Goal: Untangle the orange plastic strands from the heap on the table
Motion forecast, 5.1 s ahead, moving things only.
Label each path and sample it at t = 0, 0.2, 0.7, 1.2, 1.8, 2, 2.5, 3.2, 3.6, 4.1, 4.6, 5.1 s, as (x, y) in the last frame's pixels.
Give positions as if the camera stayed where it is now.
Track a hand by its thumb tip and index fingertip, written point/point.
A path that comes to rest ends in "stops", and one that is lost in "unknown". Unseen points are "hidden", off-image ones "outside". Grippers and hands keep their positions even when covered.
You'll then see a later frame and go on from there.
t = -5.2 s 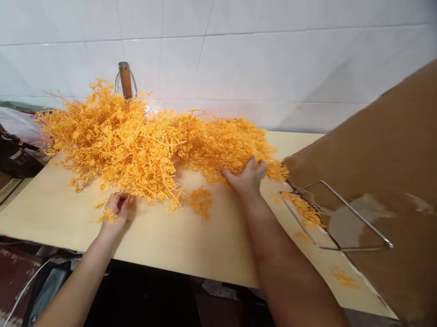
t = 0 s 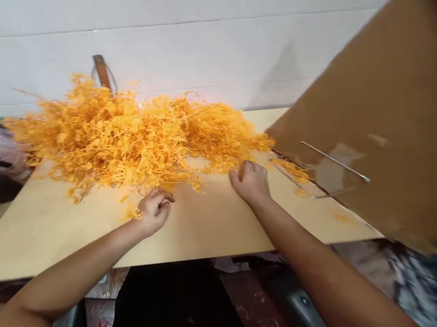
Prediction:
large tangled heap of orange plastic strands: (109, 141) (109, 141) (109, 141) (126, 149) (122, 147) (121, 146) (112, 146) (110, 144) (102, 145) (98, 143) (105, 140) (105, 140)
left hand: (165, 205)/(172, 204) (161, 219)/(170, 218) (66, 183)/(70, 178) (86, 131)/(76, 116) (102, 123)/(86, 111) (94, 110)/(83, 102) (107, 121)/(107, 107) (151, 197)/(155, 189) (162, 189)/(166, 189) (164, 184)/(169, 178) (162, 180)/(165, 172) (164, 185)/(168, 169)
right hand: (229, 171)/(239, 165) (235, 175)/(238, 171) (235, 186)/(236, 185) (173, 199)/(169, 173) (147, 194)/(142, 172) (147, 193)/(142, 174) (139, 180)/(141, 164) (156, 181)/(153, 165) (156, 177)/(153, 161) (153, 162)/(150, 150) (174, 163)/(173, 170) (171, 177)/(178, 180)

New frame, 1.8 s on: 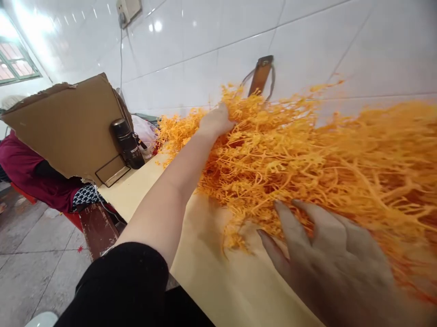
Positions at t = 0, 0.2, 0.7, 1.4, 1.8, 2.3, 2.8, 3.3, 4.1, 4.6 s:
large tangled heap of orange plastic strands: (256, 159) (255, 157) (247, 153) (241, 149) (228, 147) (219, 143) (241, 144) stops
orange plastic flower strand: hidden hidden hidden hidden hidden (323, 224) (332, 235) (337, 243) hidden hidden
left hand: (236, 122)/(224, 106) (236, 106)/(227, 97) (260, 123)/(271, 103) (264, 242)/(277, 235) (294, 246)/(300, 250) (305, 243)/(324, 240) (302, 234)/(321, 227) (308, 245)/(338, 228) (304, 215)/(282, 157) (278, 186)/(266, 145)
right hand: (260, 234)/(272, 202) (259, 231)/(268, 205) (253, 207)/(269, 189) (286, 227)/(293, 201) (287, 220)/(295, 194) (290, 196)/(295, 177) (373, 230)/(352, 237) (339, 245)/(358, 263) unknown

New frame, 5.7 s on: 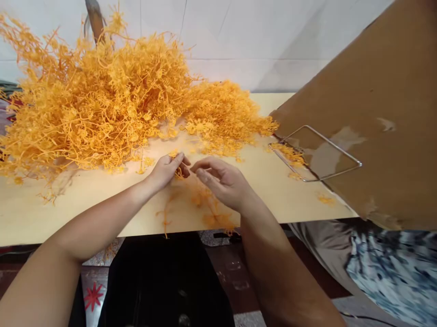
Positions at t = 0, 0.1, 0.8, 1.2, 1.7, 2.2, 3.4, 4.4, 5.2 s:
orange plastic flower strand: (198, 195) (193, 194) (189, 188) (204, 189) (198, 198) (197, 197) (186, 205) (189, 208) (186, 205)
left hand: (187, 154)/(190, 167) (189, 157)/(190, 171) (187, 153)/(189, 167) (199, 159)/(196, 174) (196, 153)/(197, 163) (193, 148)/(190, 158) (186, 157)/(191, 161) (190, 164)/(195, 167) (188, 158)/(192, 164)
right hand: (195, 171)/(194, 174) (194, 161)/(196, 160) (194, 125)/(198, 135) (235, 121)/(237, 127) (219, 123)/(211, 127) (190, 150)/(191, 154) (223, 126)/(225, 131) (233, 126)/(234, 135) (209, 138)/(198, 147)

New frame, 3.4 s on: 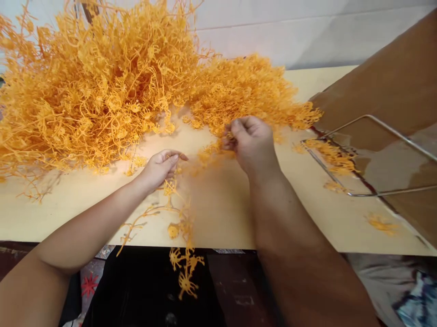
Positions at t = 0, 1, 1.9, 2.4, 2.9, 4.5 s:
left hand: (180, 157)/(185, 162) (185, 165)/(191, 169) (183, 159)/(187, 166) (184, 161)/(190, 168) (172, 159)/(178, 167) (166, 151)/(171, 157)
right hand: (231, 118)/(233, 125) (246, 117)/(247, 129) (206, 135)/(196, 145) (210, 128)/(212, 140) (260, 109)/(261, 128) (223, 131)/(228, 130)

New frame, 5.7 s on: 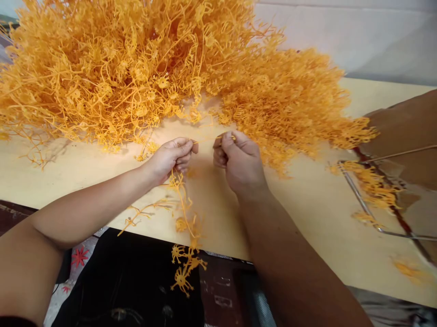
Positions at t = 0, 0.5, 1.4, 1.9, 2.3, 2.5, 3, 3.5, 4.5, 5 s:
orange plastic flower strand: (182, 207) (186, 201) (191, 181) (201, 178) (279, 202) (270, 201) (189, 185) (182, 178) (182, 152) (186, 159)
left hand: (190, 141)/(191, 150) (178, 131)/(181, 137) (176, 113)/(180, 119) (178, 117)/(183, 122) (186, 116)/(191, 122) (202, 130)/(208, 149) (205, 157)/(204, 167) (197, 152)/(195, 155) (194, 116)/(193, 121) (196, 123)/(194, 126)
right hand: (233, 128)/(234, 144) (199, 163)/(190, 166) (209, 168)/(207, 169) (206, 171)/(207, 172) (270, 162)/(263, 165) (263, 160)/(251, 161) (194, 167)/(197, 161) unknown

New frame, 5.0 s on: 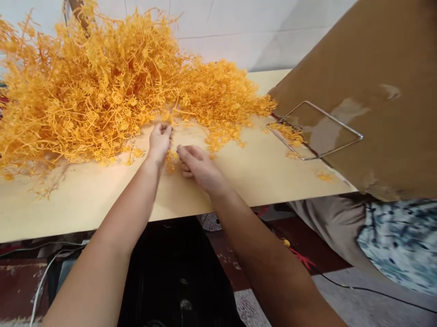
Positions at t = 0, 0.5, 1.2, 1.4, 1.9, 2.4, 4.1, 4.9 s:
orange plastic flower strand: (172, 154) (172, 160) (169, 156) (163, 155) (166, 135) (179, 137) (175, 156) (184, 163)
right hand: (176, 151)/(180, 154) (172, 186)/(173, 198) (169, 165)/(177, 171) (158, 190)/(166, 197) (208, 131)/(201, 120) (174, 141)/(176, 136) (185, 150)/(186, 155) (185, 173)/(188, 180)

